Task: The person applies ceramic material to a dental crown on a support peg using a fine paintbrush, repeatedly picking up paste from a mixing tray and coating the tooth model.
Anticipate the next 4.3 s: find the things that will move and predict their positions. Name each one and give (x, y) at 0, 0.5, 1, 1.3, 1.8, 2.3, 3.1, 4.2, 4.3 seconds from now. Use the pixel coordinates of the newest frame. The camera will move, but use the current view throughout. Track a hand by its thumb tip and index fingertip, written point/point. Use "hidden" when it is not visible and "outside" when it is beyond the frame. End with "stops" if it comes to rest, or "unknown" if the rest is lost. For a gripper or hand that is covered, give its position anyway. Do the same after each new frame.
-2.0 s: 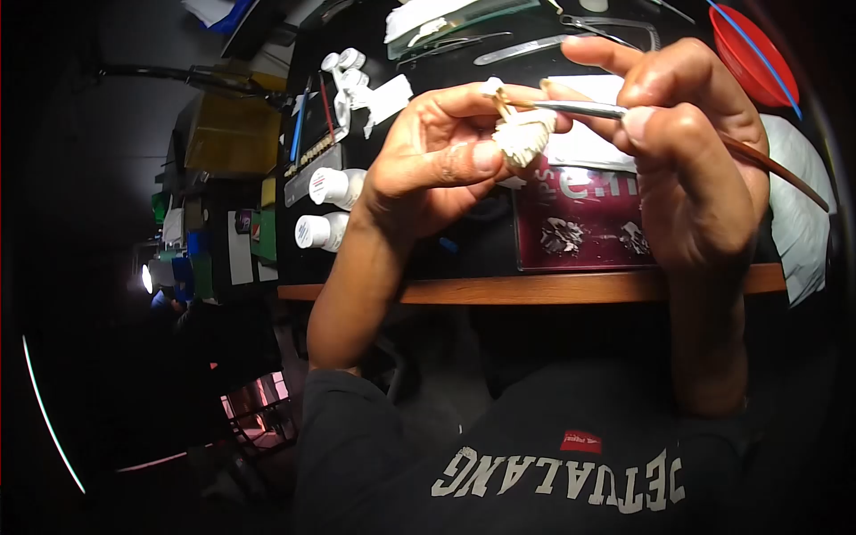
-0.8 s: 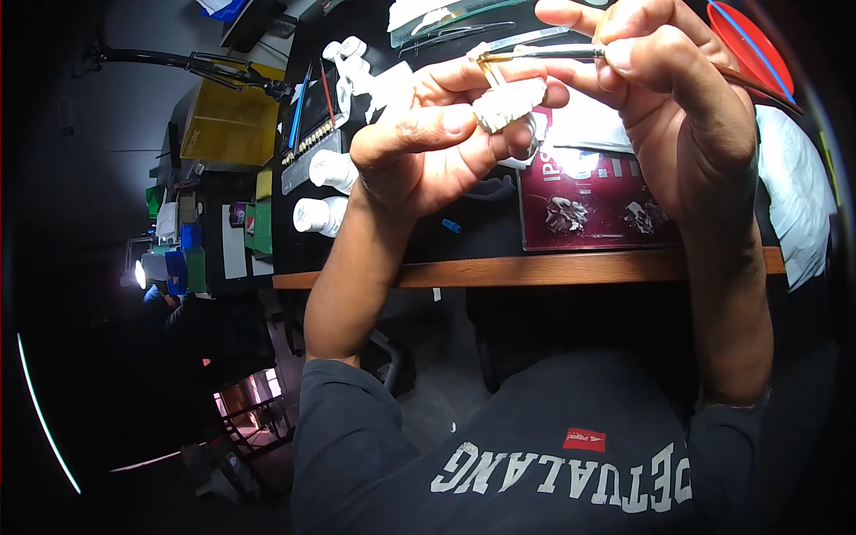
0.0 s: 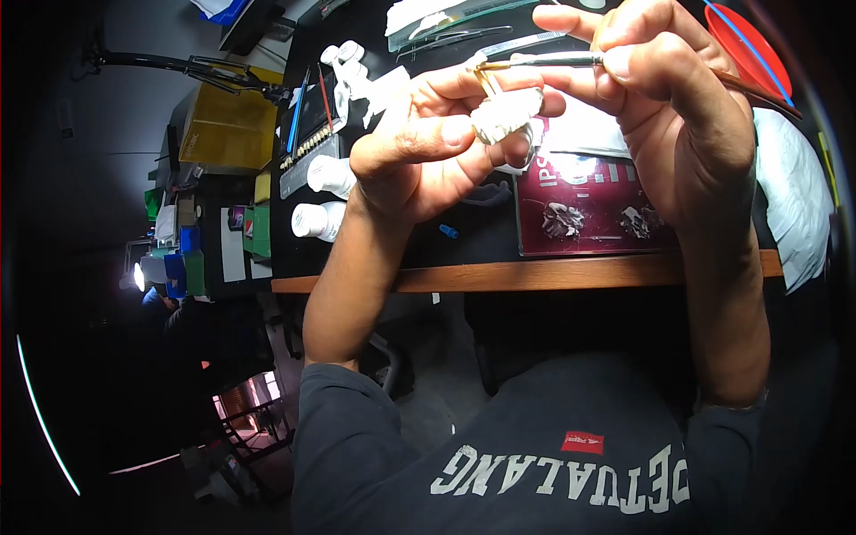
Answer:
plaster dental model with crown on peg: (506, 112) (509, 113) (510, 114) (510, 113) (509, 114) (535, 110) (559, 128) stops
fine paintbrush with red-brown handle: (595, 59) (597, 58) (598, 58) (600, 56) (601, 56) (633, 118) (627, 190) stops
left hand: (445, 131)/(533, 67) (441, 130)/(494, 101) (440, 132)/(493, 102) (443, 132)/(517, 92) (447, 132)/(508, 100) (538, 151)/(526, 55) (551, 179)/(545, 92) stops
right hand: (633, 57)/(628, 43) (635, 56)/(630, 43) (634, 56)/(633, 42) (636, 50)/(634, 40) (645, 57)/(636, 44) (651, 145)/(673, 121) (607, 205)/(655, 180) (609, 210)/(654, 188) (610, 210)/(655, 187)

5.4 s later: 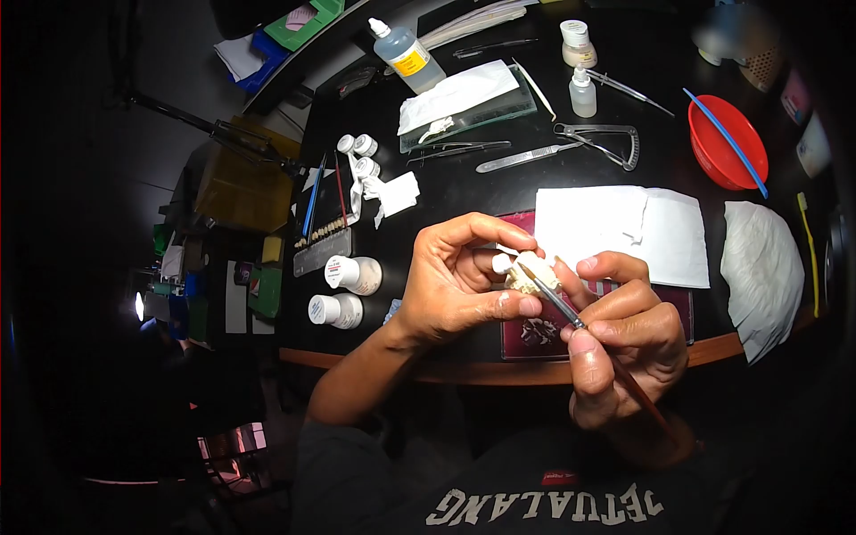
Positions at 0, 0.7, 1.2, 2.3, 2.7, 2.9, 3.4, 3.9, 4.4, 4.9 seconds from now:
plaster dental model with crown on peg: (530, 273) (509, 251) (511, 247) (526, 269) (505, 225) (485, 213) (492, 220) (496, 223) (499, 226) (514, 240)
fine paintbrush with red-brown handle: (582, 328) (574, 279) (572, 262) (616, 283) (615, 313) (563, 361) (560, 359) (563, 360) (560, 361) (590, 348)
left hand: (525, 307)/(524, 238) (502, 268)/(514, 231) (512, 269)/(503, 221) (520, 300)/(531, 231) (501, 261)/(498, 207) (482, 247)/(488, 194) (497, 258)/(493, 196) (500, 263)/(494, 198) (503, 265)/(499, 205) (521, 275)/(510, 217)
right hand: (573, 336)/(599, 326) (573, 290)/(595, 276) (585, 276)/(591, 255) (555, 272)/(580, 233) (618, 330)/(626, 310) (574, 369)/(569, 361) (571, 368)/(564, 359) (574, 369)/(566, 359) (572, 371)/(564, 358) (588, 361)/(598, 352)

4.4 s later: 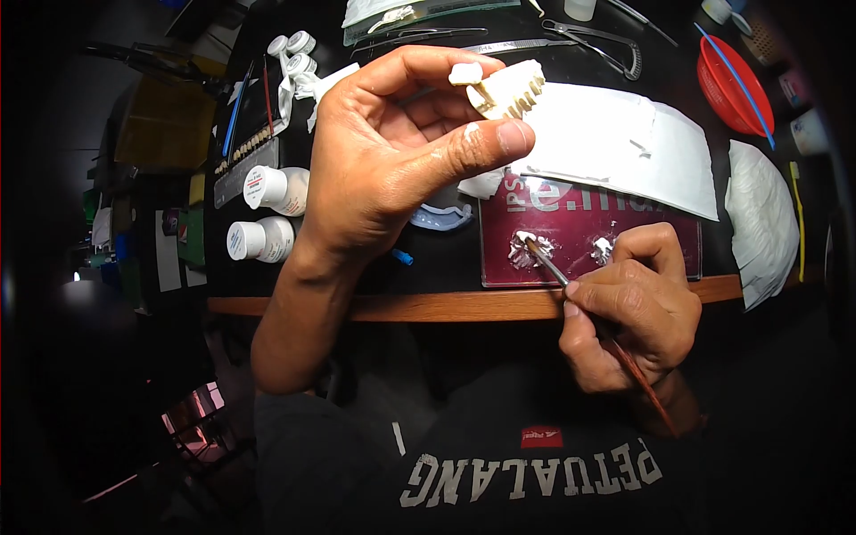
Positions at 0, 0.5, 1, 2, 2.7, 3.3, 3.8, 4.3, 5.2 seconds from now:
plaster dental model with crown on peg: (506, 91) (525, 115) (546, 133) hidden (543, 135) stops
fine paintbrush with red-brown handle: (574, 292) (652, 275) (642, 270) (635, 273) (634, 272) (634, 272) (633, 271) (630, 270) (639, 277)
left hand: (519, 143)/(499, 70) (535, 164)/(517, 85) (545, 183)/(529, 98) unknown
right hand: (587, 305)/(582, 288) (639, 294)/(676, 281) (617, 239)/(655, 233) (606, 240)/(648, 240) (606, 236)/(647, 233) (606, 238)/(647, 231) (604, 233)/(646, 231) (602, 233)/(640, 226) (614, 249)/(653, 244)

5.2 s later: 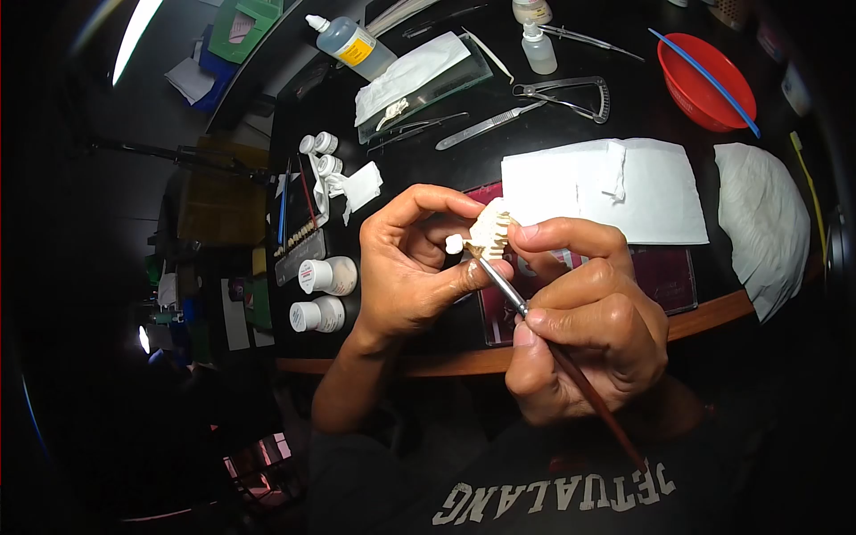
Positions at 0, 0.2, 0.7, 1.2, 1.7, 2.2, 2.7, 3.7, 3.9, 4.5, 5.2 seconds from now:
plaster dental model with crown on peg: (488, 230) (488, 231) (488, 231) (489, 232) (490, 234) (481, 249) (501, 235) (492, 229) (491, 217) stops
fine paintbrush with red-brown handle: (546, 341) (545, 342) (544, 340) (548, 344) (557, 323) (576, 275) (600, 261) (557, 262) (547, 271) (550, 322) (545, 328)
left hand: (502, 270)/(476, 204) (502, 271)/(476, 204) (501, 271)/(474, 204) (503, 271)/(478, 207) (499, 267)/(477, 220) (506, 285)/(472, 231) (506, 272)/(486, 211) (501, 260)/(488, 192) (500, 253)/(481, 183) (495, 247)/(475, 182) (493, 245)/(474, 185)
right hand: (532, 319)/(547, 316) (531, 320)/(546, 317) (530, 316)/(545, 313) (534, 323)/(549, 316) (535, 306)/(547, 293) (516, 262)/(526, 224) (525, 249)/(543, 202) (555, 281)/(566, 263) (556, 288)/(566, 269) (531, 301)/(552, 299) (522, 302)/(548, 306)

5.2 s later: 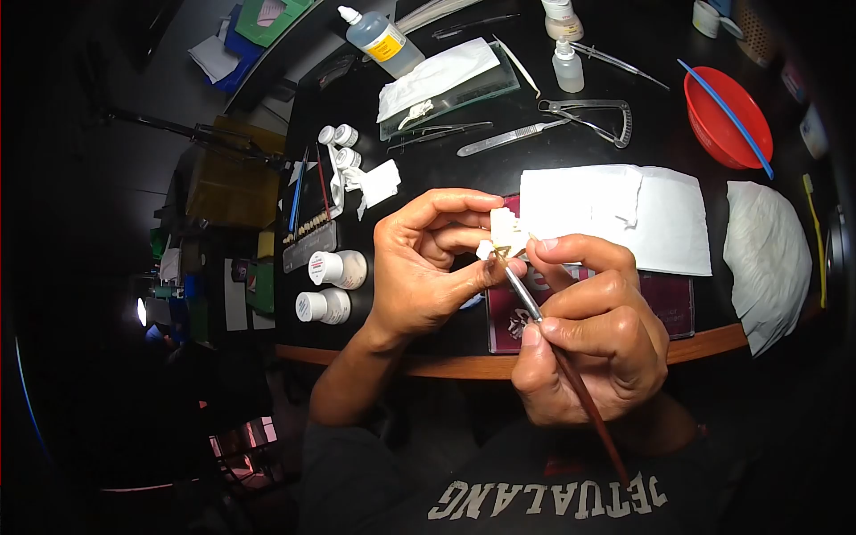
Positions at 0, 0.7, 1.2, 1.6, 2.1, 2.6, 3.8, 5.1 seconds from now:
plaster dental model with crown on peg: (507, 235) (507, 235) (507, 235) (507, 237) (506, 237) (505, 238) (508, 243) (473, 221)
fine paintbrush with red-brown handle: (552, 345) (552, 345) (555, 345) (554, 348) (554, 347) (553, 347) (557, 351) (706, 320)
right hand: (533, 318)/(558, 325) (535, 321)/(559, 320) (537, 321)/(561, 321) (536, 326)/(560, 327) (532, 322)/(557, 329) (531, 321)/(556, 328) (538, 327)/(559, 332) (702, 319)/(706, 303)

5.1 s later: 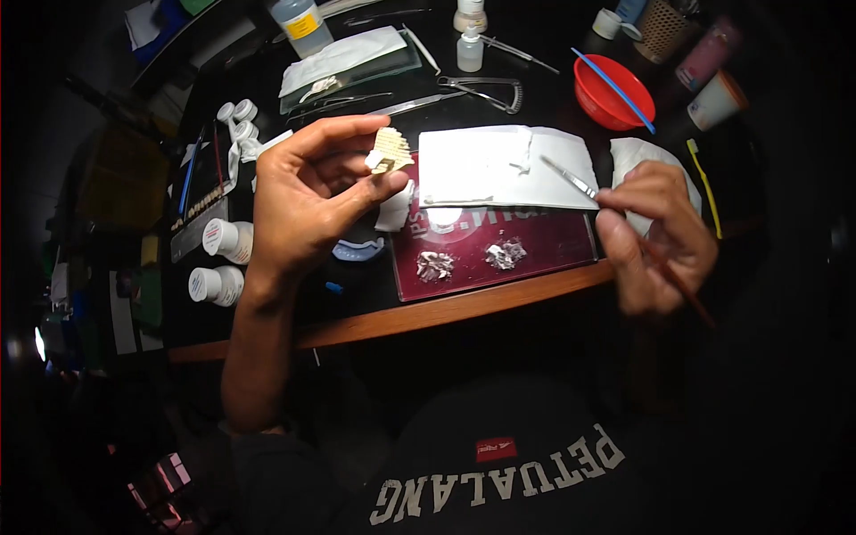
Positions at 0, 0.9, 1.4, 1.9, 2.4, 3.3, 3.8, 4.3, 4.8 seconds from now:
plaster dental model with crown on peg: (389, 151) (422, 183) (431, 188) (433, 193) (441, 200) stops
fine paintbrush with red-brown handle: (615, 211) (707, 193) (465, 270) (509, 246) (510, 255) (502, 265) stops
left hand: (403, 179)/(387, 121) (429, 217)/(422, 148) (429, 221)/(434, 155) (429, 226)/(434, 162) (438, 230)/(438, 169) (431, 232)/(436, 168) (419, 233)/(436, 171) (429, 229)/(439, 170) (444, 235)/(440, 177)
right hand: (612, 213)/(613, 196) (719, 192)/(714, 183) (472, 284)/(489, 268) (495, 257)/(515, 229) (485, 258)/(523, 243) (478, 264)/(515, 250) stops

